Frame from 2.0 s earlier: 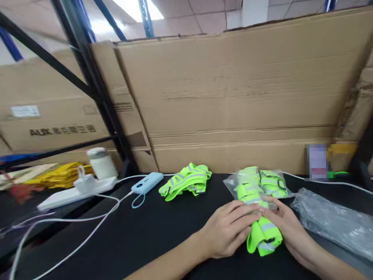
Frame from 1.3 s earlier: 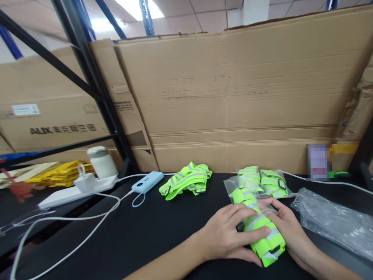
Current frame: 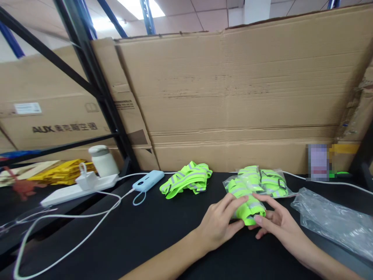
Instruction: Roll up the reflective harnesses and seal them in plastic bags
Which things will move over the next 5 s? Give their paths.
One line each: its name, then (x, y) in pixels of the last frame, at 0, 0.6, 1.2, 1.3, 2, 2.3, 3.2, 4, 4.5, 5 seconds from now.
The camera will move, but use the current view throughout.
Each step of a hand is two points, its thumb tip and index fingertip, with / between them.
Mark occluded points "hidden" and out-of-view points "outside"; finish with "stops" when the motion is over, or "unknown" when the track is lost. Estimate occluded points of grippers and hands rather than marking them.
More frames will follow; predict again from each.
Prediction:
rolled neon green reflective harness: (247, 202) (246, 203) (246, 203) (246, 203) (241, 203) (233, 193) stops
clear plastic bag: (242, 196) (240, 197) (241, 200) (242, 200) (237, 200) (230, 192) stops
left hand: (244, 215)/(247, 199) (248, 226)/(240, 206) (244, 217)/(243, 203) (243, 217)/(245, 203) (240, 219)/(241, 209) (229, 207)/(232, 200) (225, 202)/(231, 193) (230, 204)/(226, 203) (235, 207)/(225, 203) (228, 204)/(224, 203)
right hand: (256, 215)/(251, 195) (258, 211)/(253, 198) (255, 220)/(251, 199) (254, 219)/(252, 201) (245, 222)/(252, 207) (237, 206)/(243, 199) (241, 203)/(243, 194) (242, 204)/(236, 200) (240, 208)/(234, 200) (241, 208)/(233, 199)

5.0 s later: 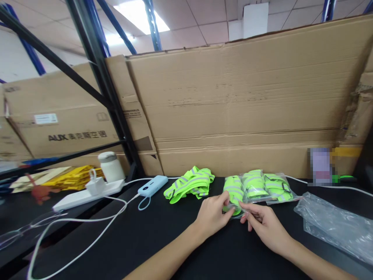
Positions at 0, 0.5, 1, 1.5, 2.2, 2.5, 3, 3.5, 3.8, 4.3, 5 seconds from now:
left hand: (230, 208)/(226, 208) (232, 209)/(227, 211) (236, 213)/(228, 210) (230, 207)/(227, 210) (229, 213)/(233, 208) (232, 208)/(241, 204) (236, 212)/(240, 212) (237, 210)/(234, 219) (232, 207)/(234, 217) (230, 209)/(238, 210) (220, 206)/(237, 203)
right hand: (243, 212)/(235, 203) (244, 217)/(232, 211) (250, 209)/(240, 202) (251, 209)/(241, 203) (255, 209)/(242, 204) (255, 209)/(243, 205) (249, 213)/(240, 209) (247, 215)/(240, 217) (245, 213)/(238, 215) (250, 214)/(238, 210) (256, 209)/(241, 205)

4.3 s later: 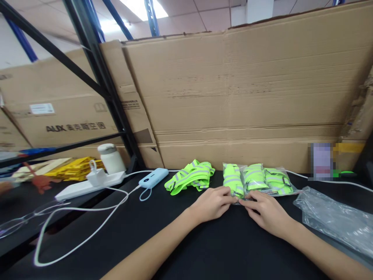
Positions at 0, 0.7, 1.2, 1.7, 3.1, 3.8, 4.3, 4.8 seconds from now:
clear plastic bag: (233, 182) (233, 182) (234, 184) (234, 184) (235, 187) (236, 189) (234, 188) (233, 185)
left hand: (230, 202)/(238, 203) (220, 198)/(237, 196) (228, 203)/(238, 196) (232, 211)/(239, 194) (230, 197)/(226, 203) (233, 202)/(230, 208) (233, 202)/(232, 208) (233, 200)/(235, 201)
right hand: (249, 206)/(237, 203) (255, 202)/(241, 198) (253, 199)/(245, 199) (253, 197)/(245, 198) (257, 195)/(251, 194) (251, 204)/(247, 199) (247, 211)/(236, 203) (246, 211)/(236, 200)

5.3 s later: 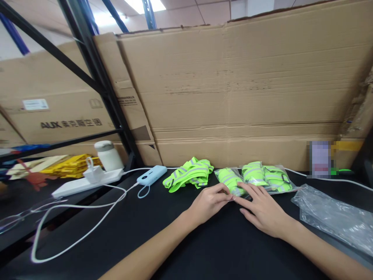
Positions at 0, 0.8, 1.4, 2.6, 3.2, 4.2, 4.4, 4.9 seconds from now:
left hand: (231, 199)/(233, 200) (231, 200)/(235, 202) (227, 195)/(227, 201) (237, 200)/(239, 195) (232, 201)/(240, 196) (238, 205)/(241, 197) stops
right hand: (244, 208)/(233, 197) (247, 200)/(239, 196) (254, 192)/(250, 192) (251, 197)/(245, 198) (250, 199)/(244, 200) (248, 201)/(244, 201) stops

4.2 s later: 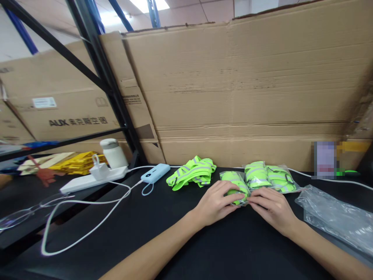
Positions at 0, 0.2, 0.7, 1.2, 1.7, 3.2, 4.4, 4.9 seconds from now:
left hand: (241, 204)/(245, 196) (241, 205)/(245, 196) (241, 204)/(245, 194) (241, 206)/(243, 197) (240, 205)/(242, 200) (242, 207)/(244, 204) (241, 205)/(243, 206) (242, 206)/(246, 206)

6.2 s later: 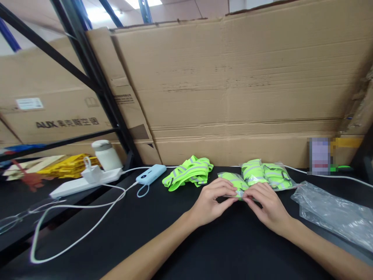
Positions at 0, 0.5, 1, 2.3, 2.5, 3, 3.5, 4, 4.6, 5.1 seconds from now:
left hand: (238, 199)/(241, 197) (237, 199)/(239, 201) (239, 198)/(239, 197) (236, 206)/(233, 205) (236, 205)/(235, 205) (237, 203)/(239, 204) (237, 200)/(237, 203) (233, 195)/(233, 198) (236, 198)/(238, 199) (231, 196)/(233, 197)

